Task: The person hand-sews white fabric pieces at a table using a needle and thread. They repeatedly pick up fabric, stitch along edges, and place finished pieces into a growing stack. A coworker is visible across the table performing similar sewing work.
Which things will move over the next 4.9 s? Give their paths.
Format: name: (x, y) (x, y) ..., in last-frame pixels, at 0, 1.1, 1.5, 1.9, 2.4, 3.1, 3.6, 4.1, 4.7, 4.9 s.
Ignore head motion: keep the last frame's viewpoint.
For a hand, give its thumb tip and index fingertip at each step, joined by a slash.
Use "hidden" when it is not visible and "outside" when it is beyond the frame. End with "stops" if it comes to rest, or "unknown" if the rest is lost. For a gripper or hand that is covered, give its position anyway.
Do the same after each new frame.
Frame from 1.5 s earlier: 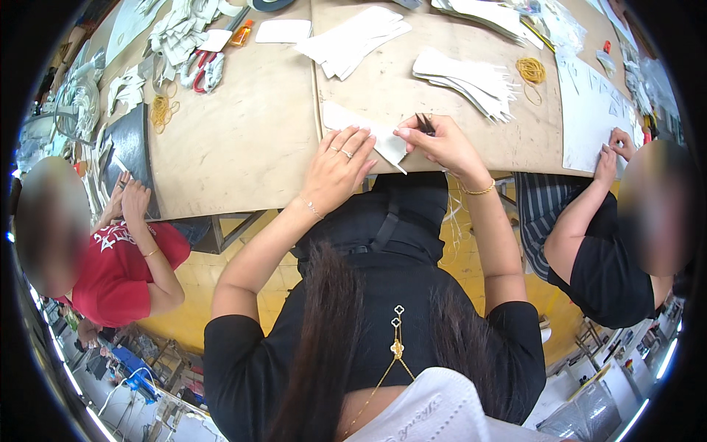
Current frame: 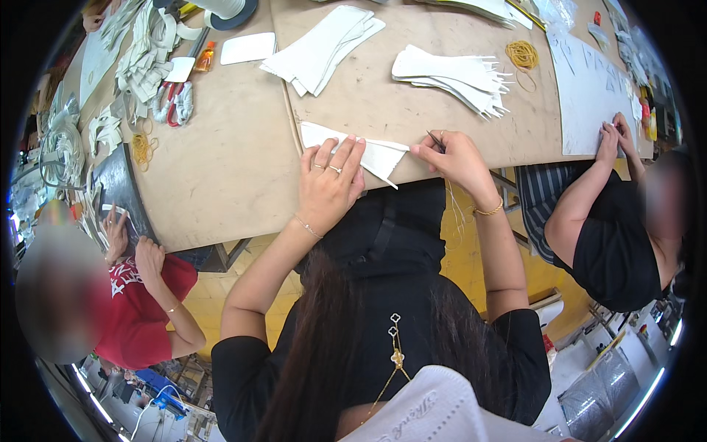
black thread snips: (436, 141) (433, 142) (427, 144) (447, 154) (422, 165) (523, 157) (464, 123) (472, 140) hidden hidden
white flared fabric piece: (353, 149) (350, 148) (350, 146) (346, 156) (361, 176) (459, 73) (440, 70) stops
white flared fabric piece: (316, 43) (316, 43) (316, 43) (316, 43) (316, 43) (316, 43) (316, 43) (324, 39) (335, 90) (347, 101)
thin white binding tape: (410, 149) (410, 149) (409, 149) (423, 153) (416, 156) (496, 161) (404, 127) (462, 146) (556, 223) (542, 212)
left hand: (356, 168)/(360, 141) (380, 177)/(390, 146) (379, 167)/(386, 139) (377, 154)/(370, 146) (375, 170)/(366, 167) (474, 105)/(471, 73) (406, 130)/(406, 135) (322, 67)/(306, 53) (329, 112)/(318, 92) (327, 116)/(320, 96)
right hand: (413, 148)/(425, 156) (413, 147)/(426, 154) (410, 148)/(425, 150) (437, 156)/(449, 139) (417, 169)/(424, 154) (507, 149)/(515, 129) (428, 114)/(429, 112) (445, 153)/(440, 151) (541, 234)/(543, 230) (530, 228)/(529, 223)

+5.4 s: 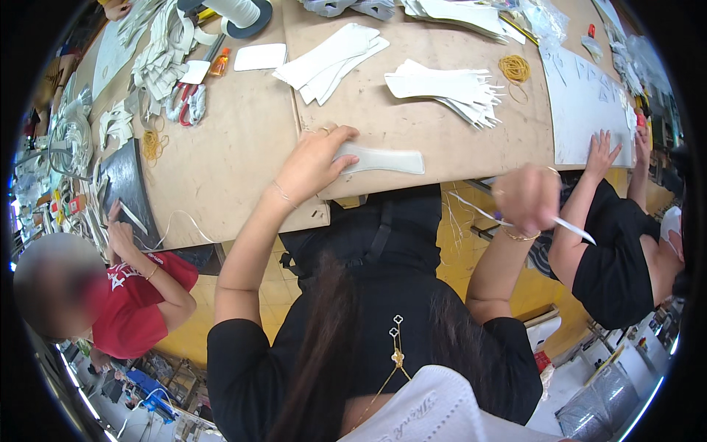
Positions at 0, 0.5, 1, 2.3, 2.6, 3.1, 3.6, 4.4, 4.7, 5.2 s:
black thread snips: hidden (378, 132) (373, 134) (430, 158) (429, 153) (427, 154) (455, 152) (423, 198) (421, 195) (416, 178)
white flared fabric piece: (373, 160) (358, 156) (356, 155) (380, 160) (383, 160) (375, 163) stops
thin white binding tape: (548, 219) (353, 143) (352, 141) (406, 155) (406, 153) (404, 154) (430, 153) (419, 170) (417, 170) (426, 177)
left hand: (352, 153)/(353, 134) (351, 172)/(349, 154) (351, 173)/(349, 155) (364, 180)/(369, 149) (372, 184)/(381, 152) (394, 186)/(400, 152) (397, 186)/(410, 154) (393, 180)/(410, 154) (400, 173)/(408, 152) (390, 169)/(410, 158)
right hand: (541, 214)/(534, 215) (358, 140)/(364, 147) (356, 141)/(364, 147) (408, 156)/(419, 160) (410, 154)/(418, 157) (411, 152)/(424, 154) (434, 153)/(445, 157) (425, 196)/(420, 173) (423, 194)/(417, 173) (432, 181)/(430, 164)

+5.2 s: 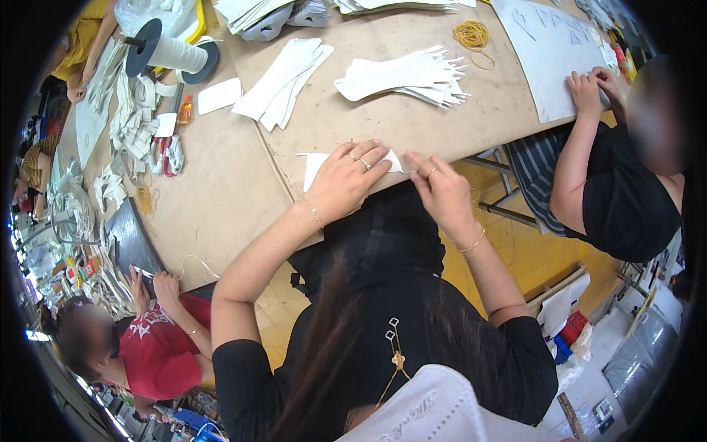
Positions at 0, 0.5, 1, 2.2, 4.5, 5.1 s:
black thread snips: (397, 175) (386, 159) (374, 143) (362, 180) (426, 187) (394, 191)
white flared fabric piece: (349, 166) (364, 175) (356, 177) (352, 178) (334, 170) (337, 198)
thin white binding tape: (407, 171) (377, 127) (350, 144) hidden (400, 186) (384, 179)
left hand: (369, 172)/(385, 157) (357, 164)/(353, 144) (331, 172)/(336, 151) (334, 168)/(340, 141) (350, 184)/(353, 162) (351, 197)/(345, 190)
right hand: (415, 174)/(408, 157) (386, 134)/(388, 128) (357, 147)/(356, 139) (367, 175)/(357, 158) (415, 190)/(419, 167) (390, 197)/(391, 174)

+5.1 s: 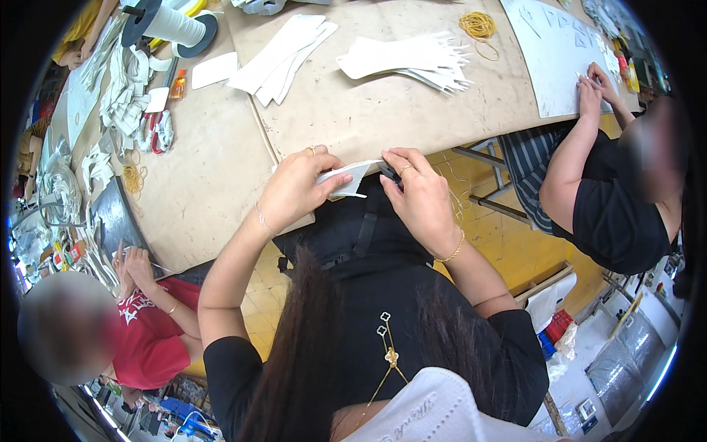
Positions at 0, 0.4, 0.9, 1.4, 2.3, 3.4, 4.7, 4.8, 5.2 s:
black thread snips: (391, 173) (397, 162) (494, 132) (466, 125) (397, 115) (367, 57) (348, 121) stops
white flared fabric piece: (331, 178) (344, 180) (418, 51) (403, 54) stops
white flared fabric piece: (276, 53) (276, 53) (276, 53) (276, 53) (287, 47) (307, 129) (341, 148) stops
thin white binding tape: (381, 161) (387, 153) (471, 149) (370, 131) (356, 128) (346, 71) (317, 129) stops
left hand: (347, 177)/(339, 171) (356, 173)/(349, 174) (426, 57)/(413, 37) (364, 117)/(370, 116) (294, 70)/(282, 56) (278, 127)/(280, 123) (321, 158)/(314, 142) stops
right hand: (386, 180)/(388, 156) (391, 163)/(393, 144) (476, 130)/(487, 108) (395, 97)/(391, 65) (356, 129)/(354, 127) (344, 61)/(342, 63) (326, 128)/(333, 136) stops

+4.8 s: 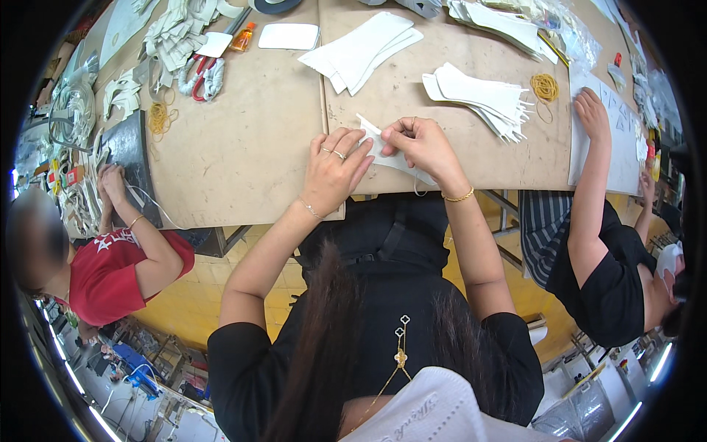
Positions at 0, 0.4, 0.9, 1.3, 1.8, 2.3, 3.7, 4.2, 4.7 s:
black thread snips: (407, 134) (403, 132) (443, 170) (443, 165) (443, 157) (453, 158) (461, 139) (456, 181) (453, 179)
white flared fabric piece: (389, 156) (388, 155) (394, 155) (398, 156) (402, 158) (399, 157) (420, 165) stops
thin white binding tape: (374, 129) (376, 131) (418, 164) (419, 160) (420, 156) (429, 158) (449, 130) (452, 148) (449, 149)
left hand: (368, 160)/(369, 143) (367, 159)/(370, 142) (366, 157)/(374, 128) (372, 166)/(389, 141) (381, 174)/(406, 151) (400, 182)/(415, 154) (423, 153)/(435, 144) (424, 153)/(437, 144) (424, 141)/(440, 123)
right hand: (384, 132)/(386, 142) (383, 132)/(386, 144) (420, 162)/(425, 172) (421, 160)/(428, 172) (422, 156)/(433, 167) (434, 160)/(447, 169) (453, 131)/(460, 132) (457, 175)/(453, 153) (457, 176)/(451, 153)

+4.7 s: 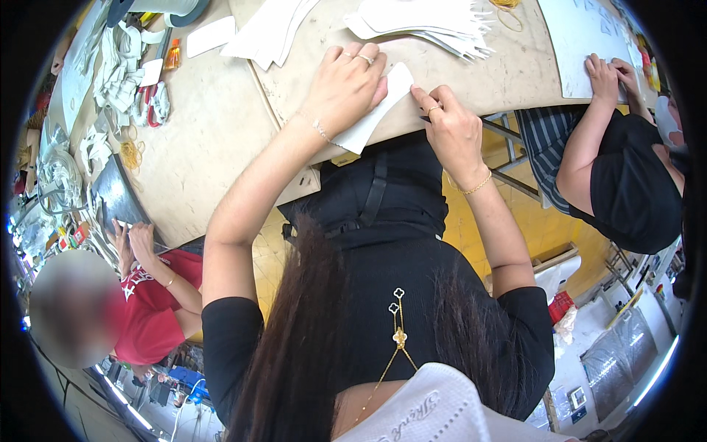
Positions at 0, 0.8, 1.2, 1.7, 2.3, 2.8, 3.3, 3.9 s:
black thread snips: (426, 117) (384, 87) (377, 118) (370, 118) (410, 143) stops
white flared fabric piece: (376, 109) (368, 117) (361, 118) (351, 110) (353, 112) (355, 114) (355, 113) (346, 136)
thin white binding tape: (412, 86) (359, 89) (366, 96) (375, 106) (385, 117) (395, 120) (398, 122) (407, 130)
left hand: (380, 86)/(391, 62) (340, 113)/(332, 89) (341, 112)/(334, 90) (315, 102)/(307, 75) (336, 121)/(341, 89) (351, 134)/(363, 106) (358, 126)/(369, 98) (360, 143)/(353, 132)
right hand: (431, 113)/(415, 90) (367, 90)/(369, 80) (376, 112)/(354, 94) (377, 110)/(350, 94) (406, 133)/(385, 119) (426, 135)/(396, 118) (421, 143)/(406, 120) (411, 149)/(419, 128)

